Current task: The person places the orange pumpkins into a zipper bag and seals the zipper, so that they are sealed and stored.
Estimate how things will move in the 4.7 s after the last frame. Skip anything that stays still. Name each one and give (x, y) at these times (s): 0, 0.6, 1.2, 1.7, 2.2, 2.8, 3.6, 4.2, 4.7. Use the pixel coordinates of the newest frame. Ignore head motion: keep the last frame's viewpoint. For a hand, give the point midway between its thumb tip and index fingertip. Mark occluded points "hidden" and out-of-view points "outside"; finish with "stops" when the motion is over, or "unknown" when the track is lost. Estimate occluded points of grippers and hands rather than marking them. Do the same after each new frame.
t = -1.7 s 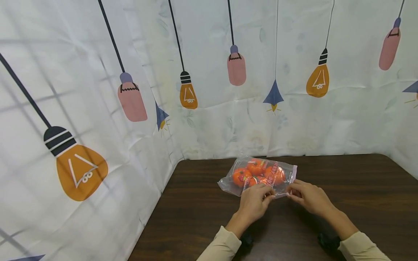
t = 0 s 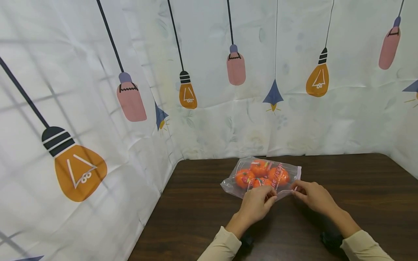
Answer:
clear zipper bag of orange pumpkins: (261, 176) (261, 176) (262, 176) (265, 176) (270, 175) (273, 175) (277, 177) stops
left hand: (272, 199) (275, 203) (276, 205) (276, 208) (274, 206) (273, 205) (275, 209) stops
right hand: (287, 194) (288, 192) (291, 191) (294, 191) (301, 188) (307, 186) (315, 185) (320, 183) (321, 183)

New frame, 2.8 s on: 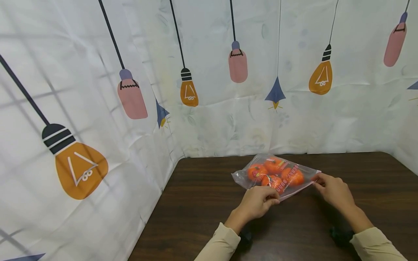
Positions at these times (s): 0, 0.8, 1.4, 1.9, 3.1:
left hand: (275, 204) (277, 207) (278, 209) stops
right hand: (309, 185) (318, 183) (322, 182) (323, 182) (302, 181)

